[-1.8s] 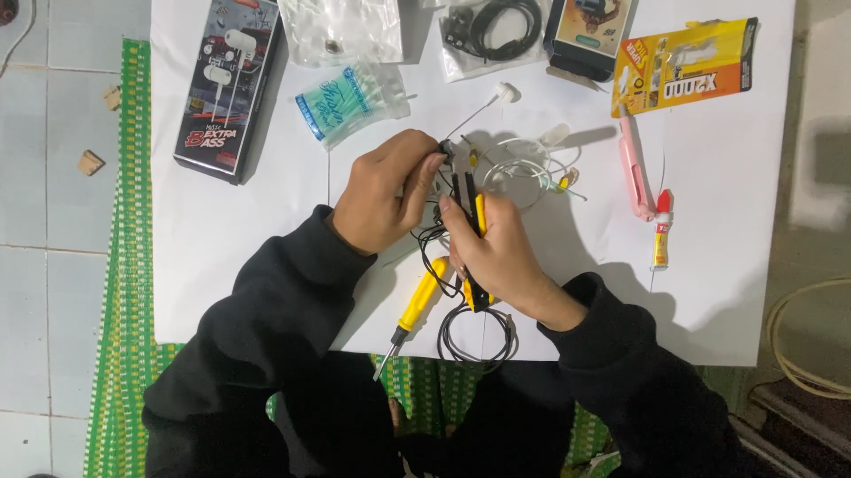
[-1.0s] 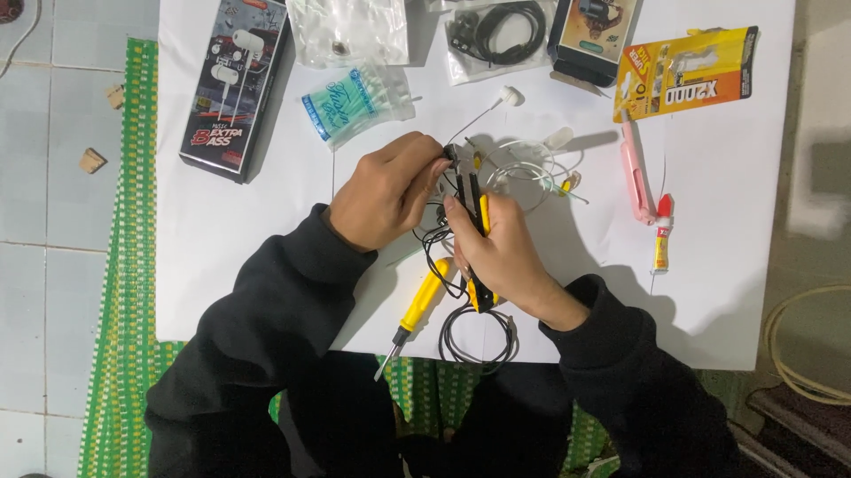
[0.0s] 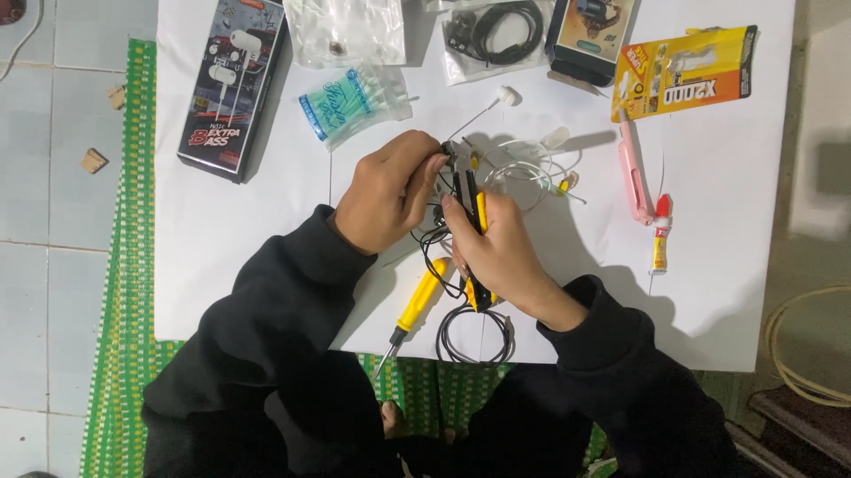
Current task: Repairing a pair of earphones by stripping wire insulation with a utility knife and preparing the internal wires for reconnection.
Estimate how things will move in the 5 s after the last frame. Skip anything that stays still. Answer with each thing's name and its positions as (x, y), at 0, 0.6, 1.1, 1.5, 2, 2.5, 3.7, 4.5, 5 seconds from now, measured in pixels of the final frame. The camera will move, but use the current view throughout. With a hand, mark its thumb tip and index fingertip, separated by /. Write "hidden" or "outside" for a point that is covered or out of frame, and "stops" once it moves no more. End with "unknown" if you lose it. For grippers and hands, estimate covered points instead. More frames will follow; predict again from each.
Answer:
yellow and black utility knife: (471, 227) (475, 224) (474, 227) (473, 225) (472, 225) (471, 225) (497, 209) (476, 226) (478, 222)
left hand: (439, 154)/(443, 163) (445, 156)/(446, 164) (445, 158)/(445, 169) (441, 154)/(445, 162) (443, 159)/(446, 167) (430, 137)/(439, 152) (433, 151)/(449, 184) (431, 150)/(449, 174) (432, 152)/(450, 173)
right hand: (444, 206)/(450, 232) (447, 200)/(449, 228) (447, 202)/(452, 230) (446, 201)/(451, 230) (446, 200)/(454, 229) (446, 200)/(453, 231) (462, 191)/(465, 190) (443, 210)/(458, 243) (446, 208)/(459, 242)

